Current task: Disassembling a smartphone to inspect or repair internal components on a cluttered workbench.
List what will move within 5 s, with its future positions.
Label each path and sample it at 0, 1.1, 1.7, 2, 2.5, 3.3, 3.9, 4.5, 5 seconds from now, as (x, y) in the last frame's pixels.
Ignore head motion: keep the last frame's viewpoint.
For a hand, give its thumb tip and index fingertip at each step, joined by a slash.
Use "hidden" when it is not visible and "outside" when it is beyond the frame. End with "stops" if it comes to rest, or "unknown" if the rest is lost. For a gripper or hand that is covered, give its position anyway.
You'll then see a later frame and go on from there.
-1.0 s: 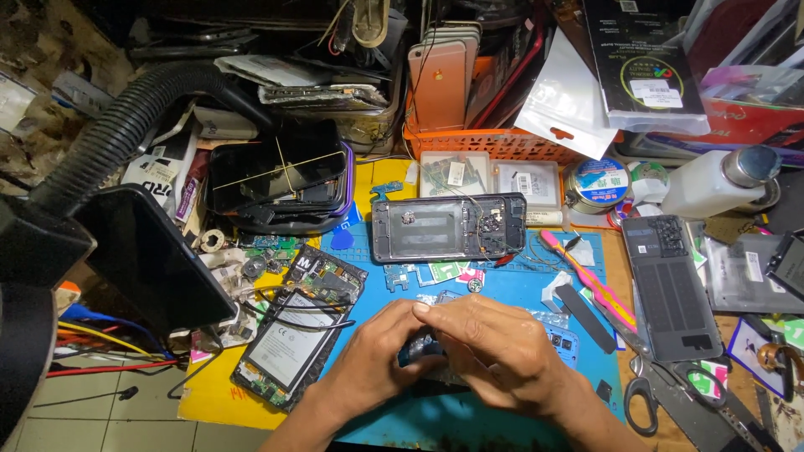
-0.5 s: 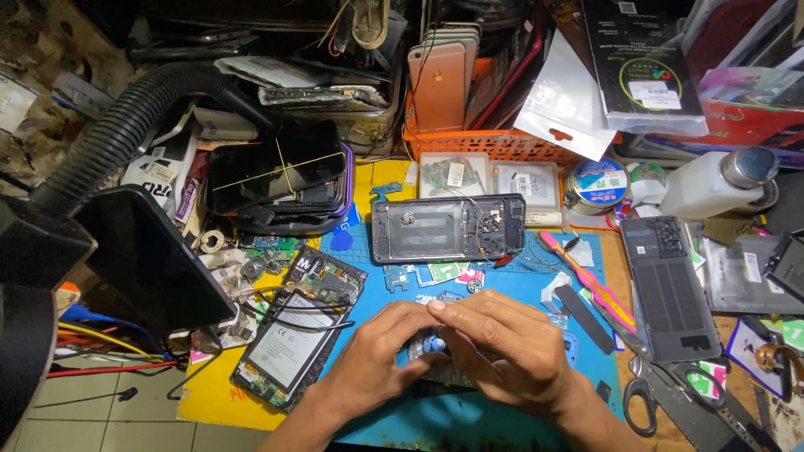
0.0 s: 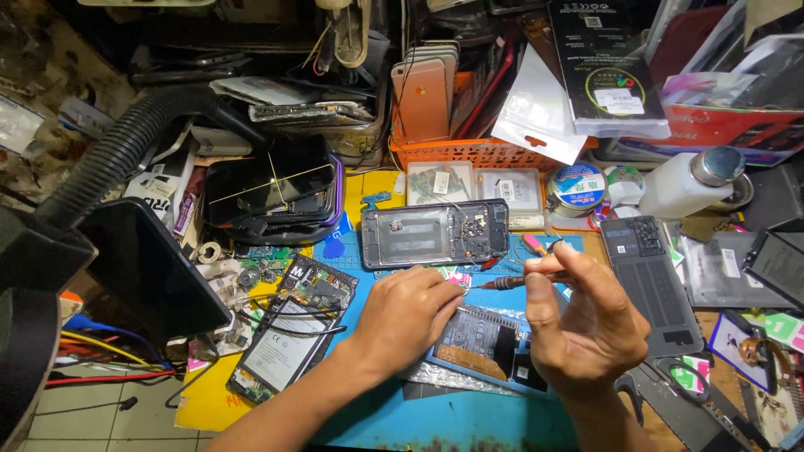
blue opened smartphone: (490, 350) (483, 343) (482, 336) (483, 334) (485, 337) (489, 338) stops
left hand: (461, 299)/(457, 296) (425, 371)/(433, 302) (418, 356)/(427, 327) (421, 347)/(421, 343) (415, 360)/(430, 327) (430, 364)/(437, 326) (435, 355)/(434, 333) (427, 355)/(436, 338) (429, 367)/(441, 310)
right hand: (535, 278)/(566, 247) (420, 338)/(410, 316) (413, 347)/(403, 321) (416, 356)/(402, 332) (409, 357)/(402, 327) (420, 365)/(394, 348) (420, 362)/(412, 325) (415, 351)/(408, 320) (416, 354)/(405, 323)

